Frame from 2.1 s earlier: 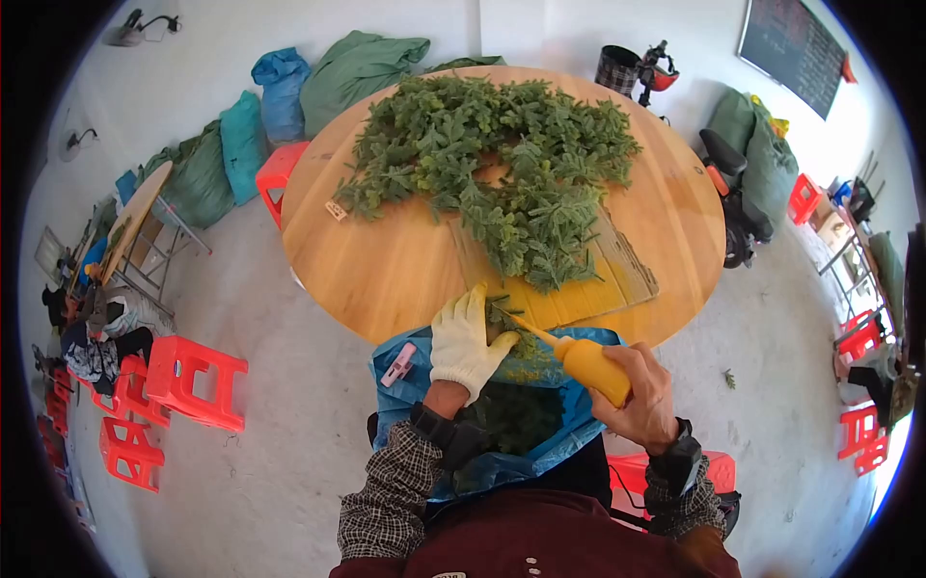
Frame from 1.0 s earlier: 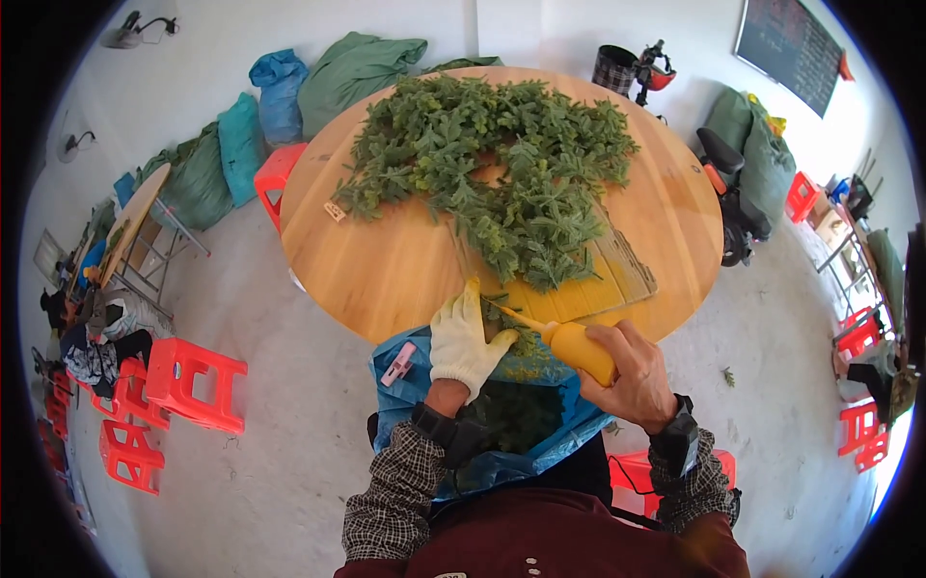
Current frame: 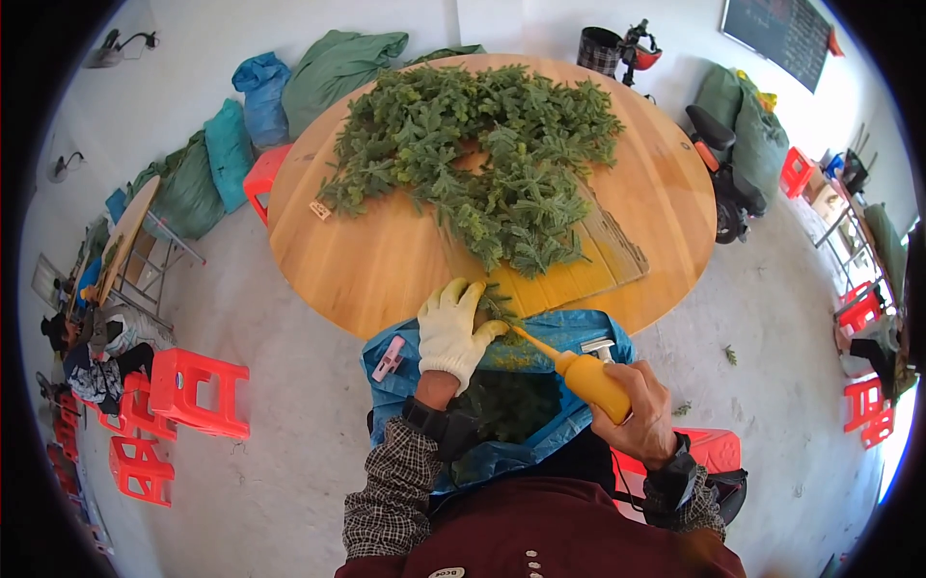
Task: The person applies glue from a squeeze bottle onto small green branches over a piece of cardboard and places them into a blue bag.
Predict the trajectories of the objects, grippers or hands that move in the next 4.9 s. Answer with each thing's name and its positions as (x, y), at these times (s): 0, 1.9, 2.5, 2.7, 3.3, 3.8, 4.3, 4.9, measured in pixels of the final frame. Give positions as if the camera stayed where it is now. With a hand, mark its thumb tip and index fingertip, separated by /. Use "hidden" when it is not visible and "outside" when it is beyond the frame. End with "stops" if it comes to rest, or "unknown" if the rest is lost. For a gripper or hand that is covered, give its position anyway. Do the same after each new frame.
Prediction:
yellow squeeze bottle: (593, 383) hidden (631, 390) (622, 384) (576, 323) (606, 345) (587, 351) (581, 348)
small green sprig: (496, 308) (500, 312) (500, 406) hidden hidden hidden hidden hidden
small green sprig: hidden hidden hidden hidden (475, 239) (476, 291) (490, 299) (499, 298)
left hand: (499, 325)/(478, 285) (498, 328)/(480, 291) (495, 407)/(487, 373) (479, 339)/(473, 308) (443, 235)/(439, 216) (454, 281)/(443, 279) (478, 299)/(453, 276) (495, 311)/(468, 276)

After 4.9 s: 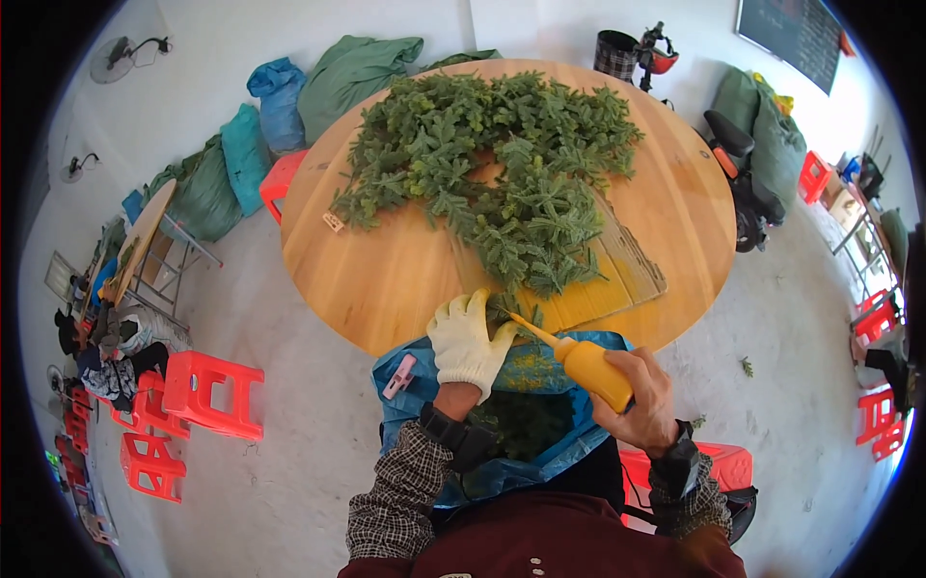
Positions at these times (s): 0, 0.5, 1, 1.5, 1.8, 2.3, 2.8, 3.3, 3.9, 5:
yellow squeeze bottle: (593, 371) (602, 369) (585, 359) (604, 372) (615, 377) (622, 385) (620, 390) (614, 395) (620, 406) (619, 422)
right hand: (596, 392)/(611, 354) (606, 390)/(616, 352) (595, 380)/(601, 340) (611, 392)/(618, 354) (617, 396)/(627, 357) (623, 404)/(636, 368) (620, 411)/(635, 377) (614, 415)/(630, 380) (616, 425)/(634, 391) (615, 441)/(637, 409)

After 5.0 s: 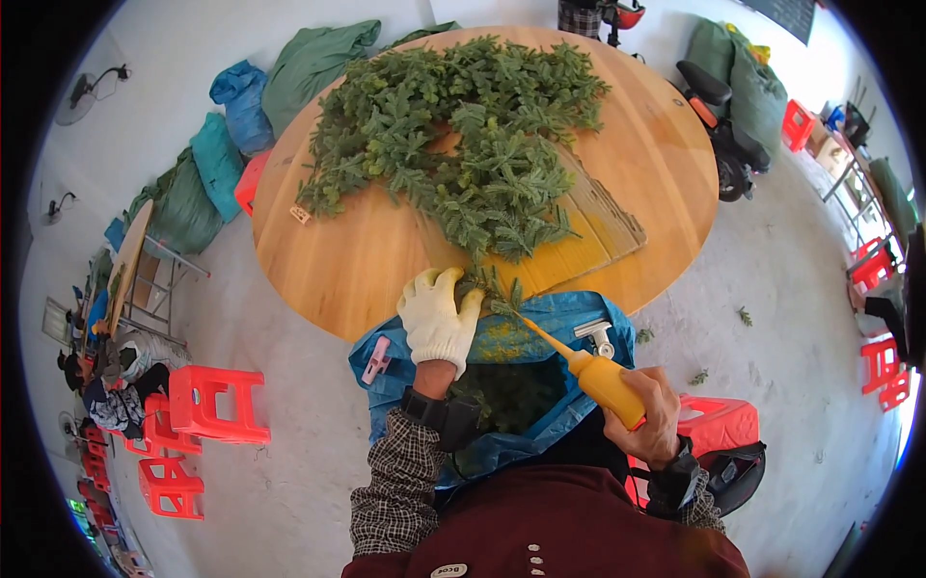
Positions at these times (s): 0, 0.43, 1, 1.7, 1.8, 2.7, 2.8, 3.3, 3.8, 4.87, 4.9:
yellow squeeze bottle: (608, 387) (630, 400) (616, 339) (599, 306) (600, 308) (564, 265) (572, 278) (570, 312) (624, 338) (589, 357) (588, 355)
small green sprig: (495, 290) (496, 291) (465, 396) hidden hidden hidden hidden hidden hidden hidden hidden
small green sprig: hidden hidden hidden (460, 241) (459, 251) (439, 301) (440, 299) (445, 305) (470, 284) stops
left hand: (475, 296)/(457, 276) (466, 303)/(453, 287) (463, 324)/(451, 301) (458, 275)/(447, 272) (452, 289)/(443, 285) (414, 340)/(408, 333) (411, 335)/(405, 328) (403, 326)/(397, 319) (424, 284)/(425, 278) (474, 302)/(438, 268) (474, 302)/(438, 268)
right hand: (605, 407)/(624, 372) (625, 419)/(648, 384) (614, 359)/(636, 325) (598, 327)/(616, 290) (598, 328)/(616, 292) (569, 292)/(580, 249) (575, 300)/(585, 257) (576, 337)/(582, 294) (618, 356)/(633, 316) (589, 380)/(601, 340) (589, 378)/(600, 337)

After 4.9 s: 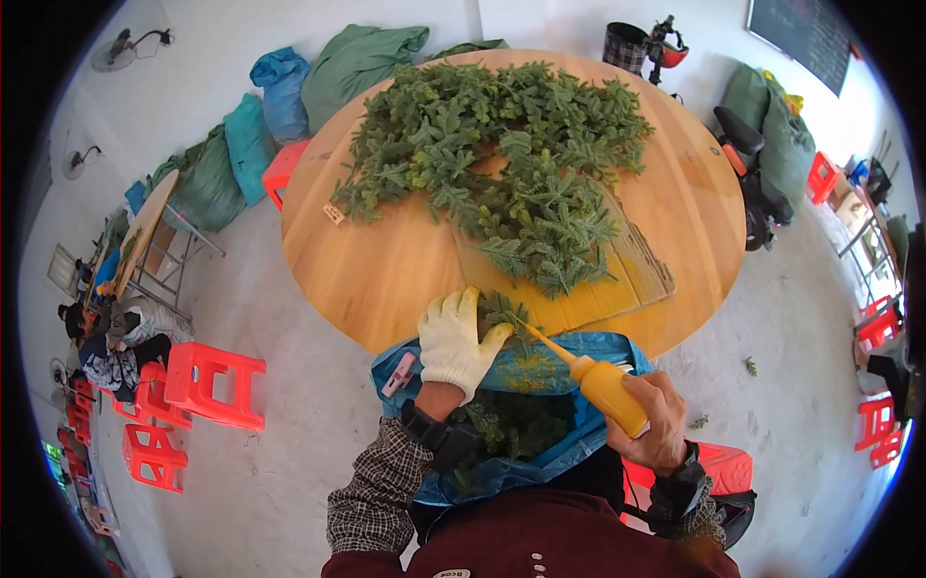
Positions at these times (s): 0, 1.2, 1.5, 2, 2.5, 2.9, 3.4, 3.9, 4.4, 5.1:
yellow squeeze bottle: (611, 394) (588, 353) (586, 342) (612, 361) (625, 394) (627, 416) (663, 406) (631, 348) (632, 342) (614, 375)
small green sprig: (502, 316) (510, 316) (510, 317) (509, 314) (508, 314) (512, 317) (516, 363) hidden hidden hidden
small green sprig: hidden hidden hidden hidden hidden hidden hidden (508, 256) (473, 291) (516, 331)
left hand: (503, 329)/(472, 291) (499, 319)/(473, 290) (501, 318)/(474, 290) (501, 320)/(474, 290) (499, 322)/(472, 290) (498, 321)/(480, 290) (481, 356)/(478, 343) (479, 268)/(467, 249) (456, 321)/(441, 334) (528, 354)/(511, 358)
right hand: (607, 416)/(625, 379) (595, 373)/(602, 334) (595, 363)/(603, 322) (617, 382)/(627, 343) (626, 412)/(640, 378) (624, 435)/(644, 401) (653, 424)/(676, 392) (632, 368)/(650, 335) (632, 363)/(649, 331) (612, 397)/(632, 361)

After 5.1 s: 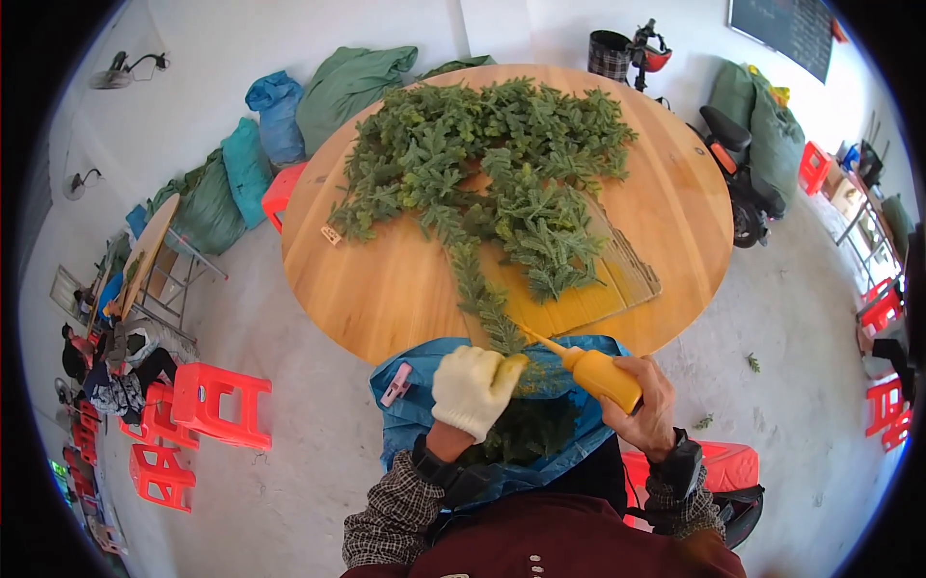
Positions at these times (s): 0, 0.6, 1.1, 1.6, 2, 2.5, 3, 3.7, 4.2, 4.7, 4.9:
yellow squeeze bottle: (603, 377) (599, 375) (589, 376) (580, 371) (583, 374) (585, 378) (607, 401) (622, 428) (640, 415) (603, 374) (597, 358)
small green sprig: (506, 340) (513, 335) (518, 338) (515, 334) (515, 330) (514, 328) (512, 323) (514, 329) (519, 350) (502, 419) (495, 422)
left hand: (518, 361)/(503, 365) (512, 348)/(493, 321) (516, 348)/(492, 310) (517, 349)/(487, 307) (517, 348)/(488, 307) (518, 349)/(488, 308) (518, 350)/(488, 308) (515, 352)/(485, 308) (502, 351)/(494, 328) (486, 428)/(484, 410) (483, 431)/(481, 413)
right hand: (603, 399)/(619, 363) (599, 397)/(615, 363) (589, 396)/(604, 361) (582, 393)/(595, 359) (583, 395)/(598, 361) (588, 398)/(602, 362) (605, 419)/(620, 385) (616, 446)/(637, 414) (636, 434)/(657, 401) (603, 395)/(620, 360) (598, 377)/(615, 343)

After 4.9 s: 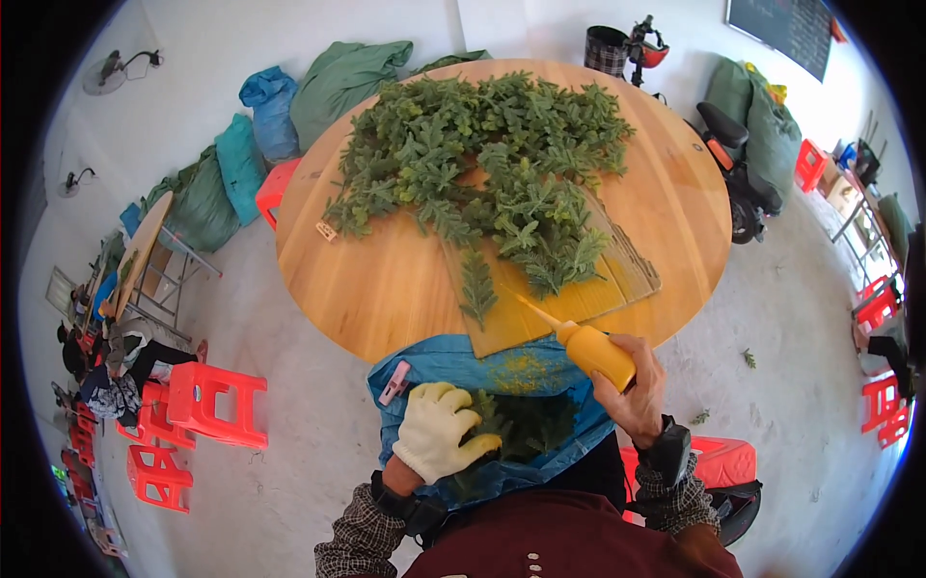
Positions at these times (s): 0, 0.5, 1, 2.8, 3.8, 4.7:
yellow squeeze bottle: (598, 354) (581, 344) (589, 354) (600, 402) (633, 417) (628, 364)
small green sprig: (477, 288) (486, 295) (486, 303) hidden (492, 312) hidden
left hand: (482, 428)/(480, 410) (506, 347)/(497, 320) (497, 331)/(476, 308) unknown
right hand: (598, 373)/(615, 339) (581, 361)/(597, 327) (584, 375)/(603, 338) (599, 421)/(616, 387) (629, 431)/(646, 398) (624, 385)/(644, 348)

